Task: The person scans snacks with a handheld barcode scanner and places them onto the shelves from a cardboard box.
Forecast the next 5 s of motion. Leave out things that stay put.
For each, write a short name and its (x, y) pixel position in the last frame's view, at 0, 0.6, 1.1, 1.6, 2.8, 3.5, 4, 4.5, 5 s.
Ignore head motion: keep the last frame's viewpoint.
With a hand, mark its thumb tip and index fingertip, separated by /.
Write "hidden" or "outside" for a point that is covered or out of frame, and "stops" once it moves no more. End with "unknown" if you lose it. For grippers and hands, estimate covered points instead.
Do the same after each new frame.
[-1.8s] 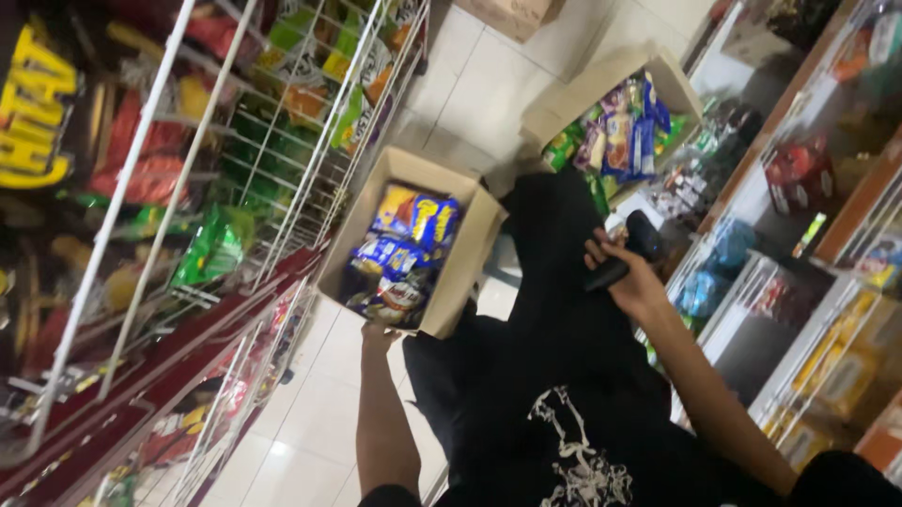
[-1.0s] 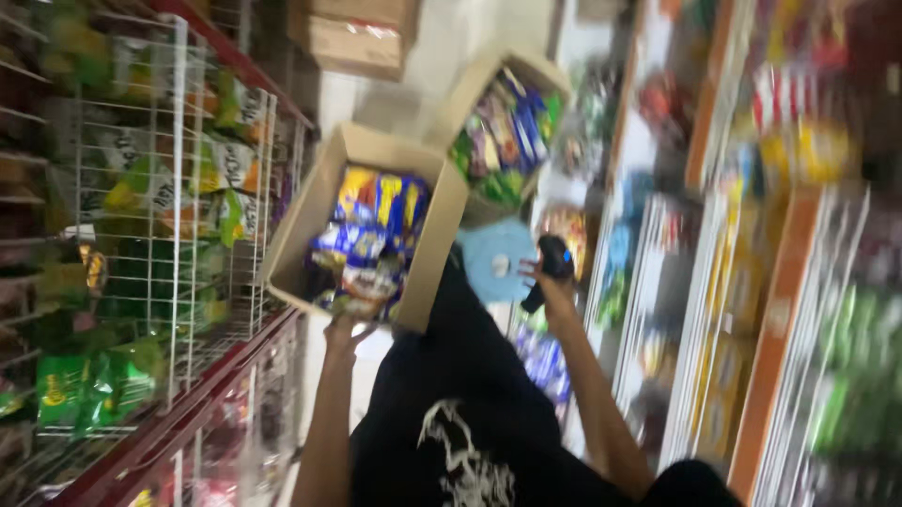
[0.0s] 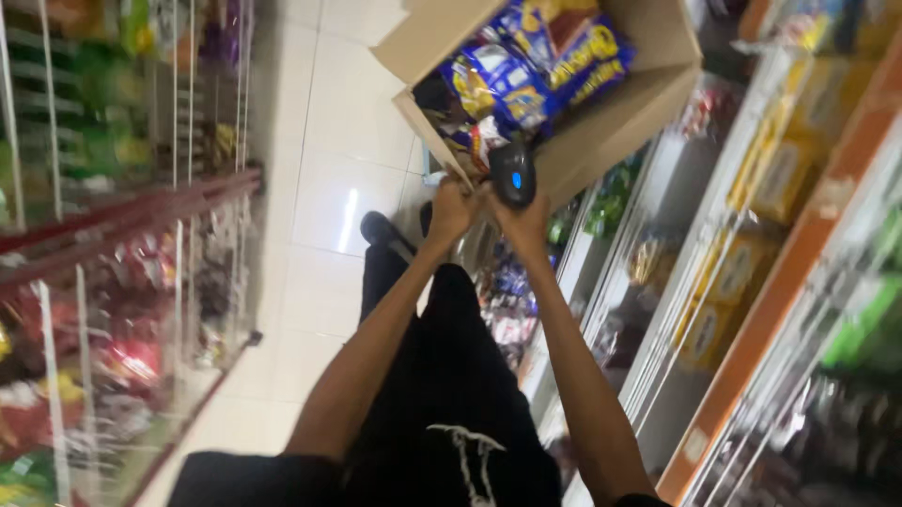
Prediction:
open cardboard box of chip bags: (543, 92) (418, 10) (311, 76) (353, 45) outside outside hidden hidden hidden
black handheld barcode scanner: (512, 173) (490, 145) (416, 154) (358, 241) (367, 91) (636, 238) (617, 301) (506, 222) (585, 216)
light blue plastic stool: (433, 166) (433, 166) (284, 165) (312, 206) hidden hidden hidden hidden hidden
blue Chitato chip bag: (500, 87) (500, 87) (500, 87) (500, 87) (500, 87) (500, 87) (313, 150) (387, 143) (445, 213)
left hand: (488, 187)/(480, 176) (387, 163)/(378, 144) (315, 157)/(322, 150) (316, 200)/(318, 197) (215, 212)/(231, 199) (244, 201)/(126, 199) (383, 231)/(377, 179) (378, 199)/(358, 177) (394, 340)/(390, 283)
right hand: (489, 193)/(501, 183) (453, 174)/(473, 160) (369, 189)/(396, 161) (322, 253)/(340, 241) (318, 119)/(317, 115) (597, 264)/(591, 257) (601, 335)/(594, 315) (531, 242)/(505, 203) (540, 262)/(546, 218)

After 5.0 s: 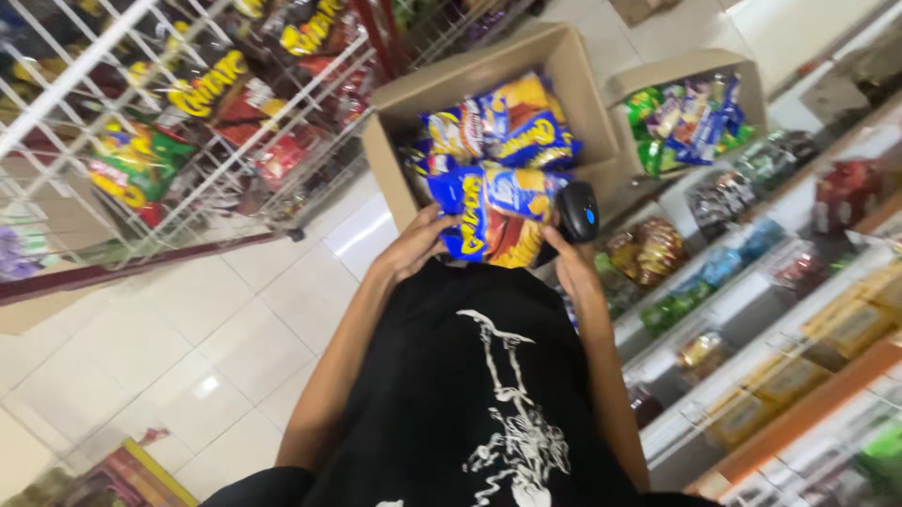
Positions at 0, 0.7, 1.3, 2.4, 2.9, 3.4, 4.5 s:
black handheld barcode scanner: (576, 213) (663, 202) (695, 246) (669, 211) (577, 207) (409, 225) (432, 195)
blue Chitato chip bag: (496, 214) (557, 207) (588, 225) (550, 205) (459, 217) (370, 318) (334, 250)
left hand: (459, 217)/(465, 199) (489, 245)/(477, 191) (515, 247)/(508, 225) (459, 259)/(447, 259) (407, 248)/(385, 227) (358, 329)/(366, 305) (342, 254)/(327, 244)
right hand: (544, 227)/(556, 208) (596, 223)/(616, 197) (625, 246)/(650, 217) (595, 222)/(634, 216) (515, 245)/(536, 200) (412, 302)/(387, 230) (377, 220)/(387, 193)

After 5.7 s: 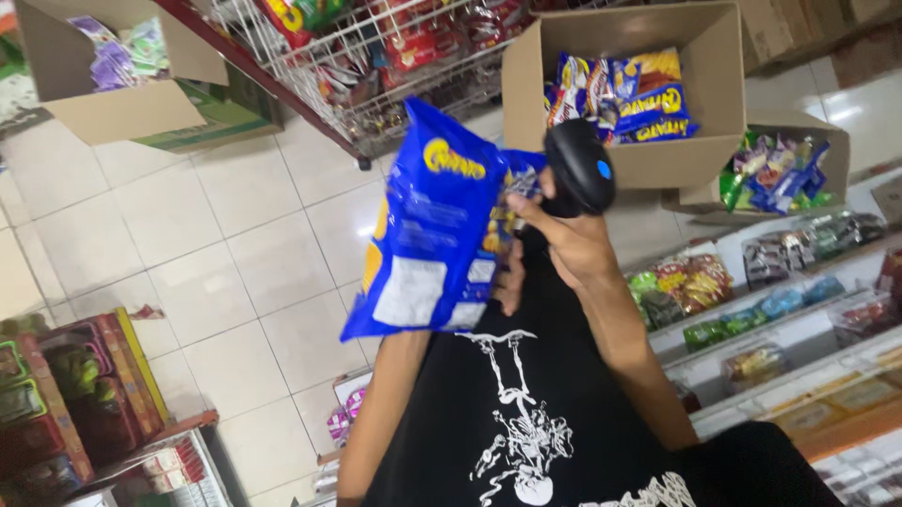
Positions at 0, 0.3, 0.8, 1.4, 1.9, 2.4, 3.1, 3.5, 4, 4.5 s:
black handheld barcode scanner: (578, 168) (605, 155) (465, 272) (556, 201) (633, 59) outside outside outside outside outside
blue Chitato chip bag: (440, 225) (461, 207) (291, 166) (315, 119) (511, 87) outside outside outside stops
left hand: (429, 222)/(487, 258) (383, 284)/(410, 224) (345, 223)/(326, 200) (353, 204)/(349, 182) (426, 120)/(478, 117) outside/(456, 17) outside outside outside outside
right hand: (514, 206)/(545, 192) (528, 184)/(566, 178) (446, 304)/(458, 305) (497, 222)/(510, 222) (570, 102)/(571, 62) outside outside outside outside outside

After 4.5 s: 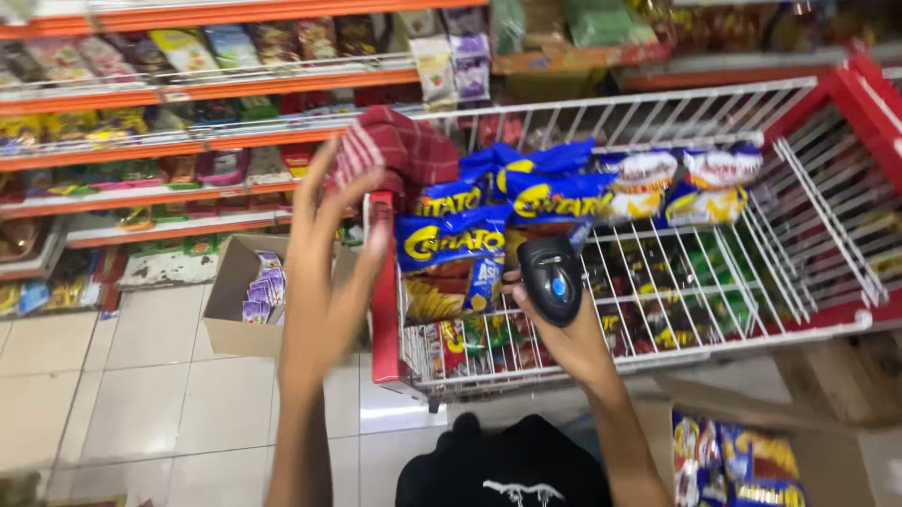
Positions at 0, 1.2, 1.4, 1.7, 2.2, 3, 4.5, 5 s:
black handheld barcode scanner: (550, 279) outside outside (679, 483) (702, 475) outside outside outside
blue Chitato chip bag: (761, 465) (761, 465) (761, 465) (725, 463) (738, 473) outside (738, 482) (653, 461)
left hand: (381, 242)/(372, 191) outside outside outside/(682, 490) outside/(707, 493) outside outside outside
right hand: (515, 291)/(517, 272) outside (710, 494)/(720, 487) (710, 464)/(728, 476) (730, 483)/(738, 497) outside outside/(749, 485) (633, 506)/(649, 471)

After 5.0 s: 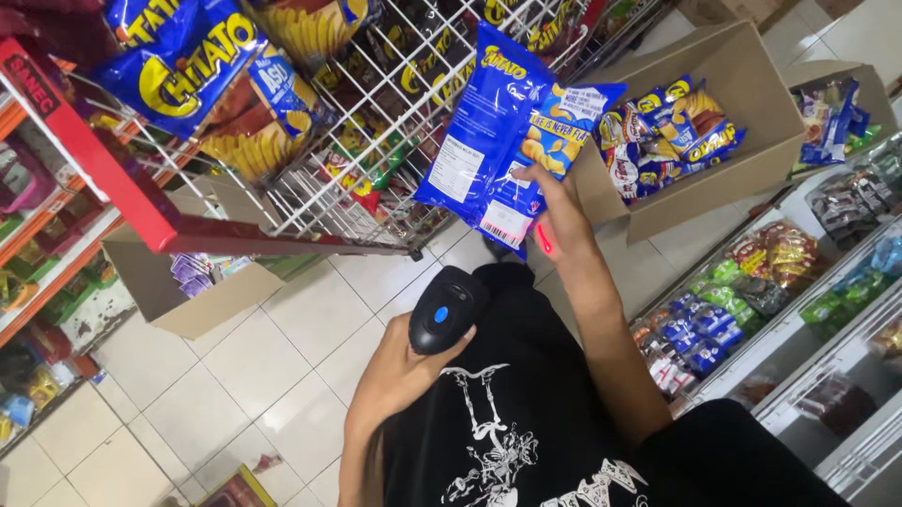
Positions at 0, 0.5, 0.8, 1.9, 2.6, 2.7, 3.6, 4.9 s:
black handheld barcode scanner: (445, 310) (478, 283) (617, 276) (366, 241) (398, 145) (396, 126) (373, 141) (730, 210)
blue Chitato chip bag: (514, 138) (572, 32) (583, 19) outside outside outside outside hidden
left hand: (469, 337)/(449, 352) (501, 317)/(477, 310) (577, 252)/(598, 203) (431, 166)/(391, 168) (408, 151)/(367, 131) (404, 144)/(373, 121) (386, 167)/(353, 116) (721, 228)/(730, 202)
right hand: (522, 179)/(521, 150) (543, 125)/(548, 84) (605, 80)/(570, 65) (592, 120)/(598, 66) outside (441, 14)/outside (393, 53)/outside (747, 235)/(773, 186)

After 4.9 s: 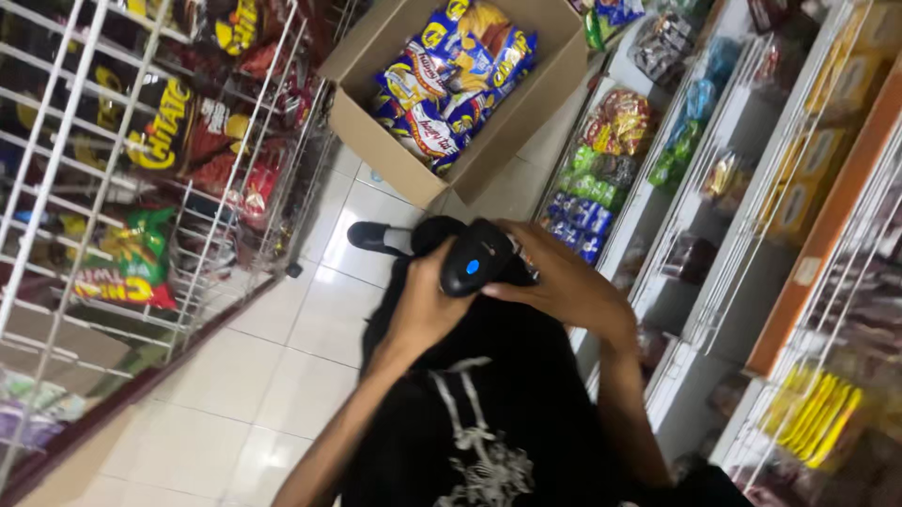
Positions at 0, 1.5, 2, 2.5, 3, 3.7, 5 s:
black handheld barcode scanner: (475, 258) (506, 61) (493, 51) (486, 69) (475, 132) (434, 227) (477, 210)
blue Chitato chip bag: (493, 49) (493, 49) (467, 40) (491, 59) (523, 122) (484, 143) (451, 168)
left hand: (475, 281)/(472, 249) (532, 69)/(512, 61) (522, 41)/(510, 46) (523, 62)/(499, 66) (524, 133)/(506, 138) (479, 217)/(457, 216) (508, 194)/(482, 188)
right hand: (487, 302)/(492, 229) (509, 58)/(502, 53) (465, 27)/outside (503, 14)/(486, 11) (544, 80)/(529, 71) (500, 115)/(487, 104) (505, 188)/(495, 140)

